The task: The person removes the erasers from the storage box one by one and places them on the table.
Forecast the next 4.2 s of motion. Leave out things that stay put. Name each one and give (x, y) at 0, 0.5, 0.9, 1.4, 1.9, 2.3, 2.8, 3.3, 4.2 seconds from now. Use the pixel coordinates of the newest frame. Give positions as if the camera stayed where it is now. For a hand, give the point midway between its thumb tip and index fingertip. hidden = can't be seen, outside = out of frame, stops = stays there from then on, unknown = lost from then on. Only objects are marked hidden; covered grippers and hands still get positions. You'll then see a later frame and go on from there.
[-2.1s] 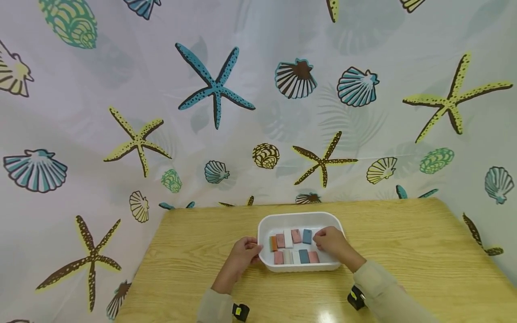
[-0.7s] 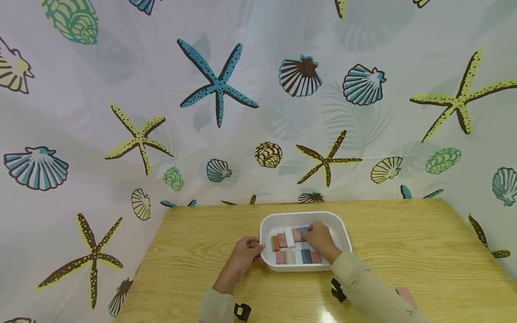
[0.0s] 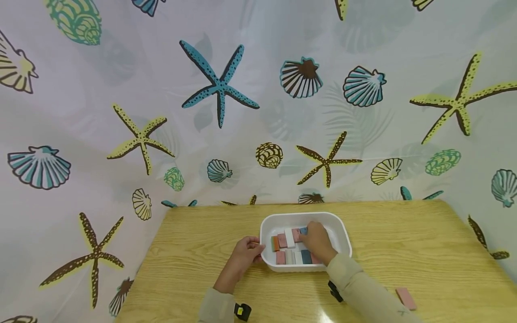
blue eraser: (304, 231) (304, 232) (300, 234) (295, 238) (297, 254) (308, 277) (325, 303) (341, 302) (354, 301)
right hand: (303, 232) (305, 230) (301, 228) (296, 233) (297, 249) (307, 268) (324, 290) (339, 294) (349, 292)

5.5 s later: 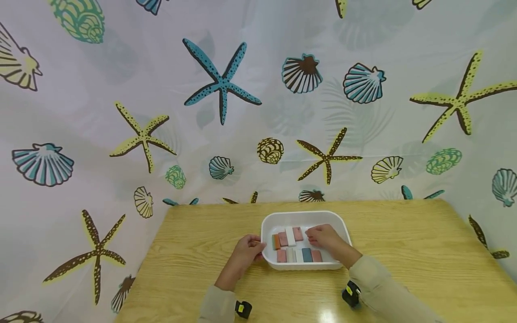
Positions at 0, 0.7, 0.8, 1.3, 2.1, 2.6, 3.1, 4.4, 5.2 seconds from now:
dusty pink eraser: (297, 233) (297, 234) (296, 234) (296, 231) (294, 231) (299, 236) (307, 246) (327, 302) (325, 303)
right hand: (307, 229) (299, 228) (298, 229) (297, 229) (296, 231) (298, 231) (305, 239) (323, 291) (321, 296)

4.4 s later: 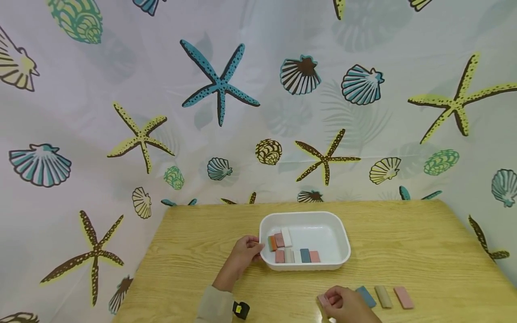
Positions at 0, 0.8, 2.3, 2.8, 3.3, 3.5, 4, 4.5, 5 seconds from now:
pink eraser: (315, 257) (315, 257) (315, 257) (314, 255) (311, 255) (310, 254) (307, 252) (304, 244) (295, 252)
right hand: (320, 292) (318, 297) (321, 248) (314, 251) (309, 249) (308, 248) (307, 249) (300, 236) (293, 241)

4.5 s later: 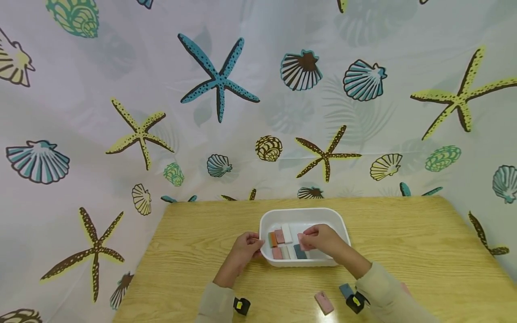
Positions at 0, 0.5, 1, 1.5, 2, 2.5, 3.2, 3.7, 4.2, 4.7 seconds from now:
pink eraser: (304, 241) (295, 249) (295, 281) (292, 299) (296, 296) (295, 295) (298, 301) stops
right hand: (300, 233) (293, 238) (294, 270) (291, 292) (293, 290) (293, 288) (310, 235) (312, 241) (303, 245) (298, 243)

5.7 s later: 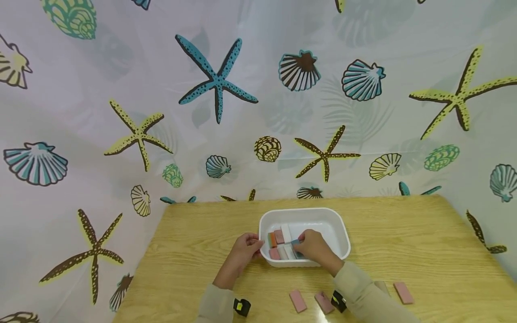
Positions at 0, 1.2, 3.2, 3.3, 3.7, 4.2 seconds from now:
blue eraser: (296, 246) (341, 267) hidden (415, 321) stops
right hand: (296, 240) (337, 258) unknown

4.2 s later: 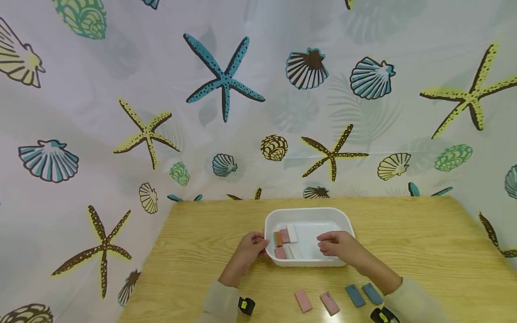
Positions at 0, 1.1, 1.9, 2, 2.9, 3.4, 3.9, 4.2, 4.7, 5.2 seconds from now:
white eraser: (296, 251) (293, 250) (292, 250) (292, 250) (312, 243) (361, 279) (405, 322) outside (395, 322) outside
right hand: (317, 237) (295, 246) (293, 246) (294, 246) (308, 235) (355, 267) (396, 307) (398, 315) (391, 317) (386, 300)

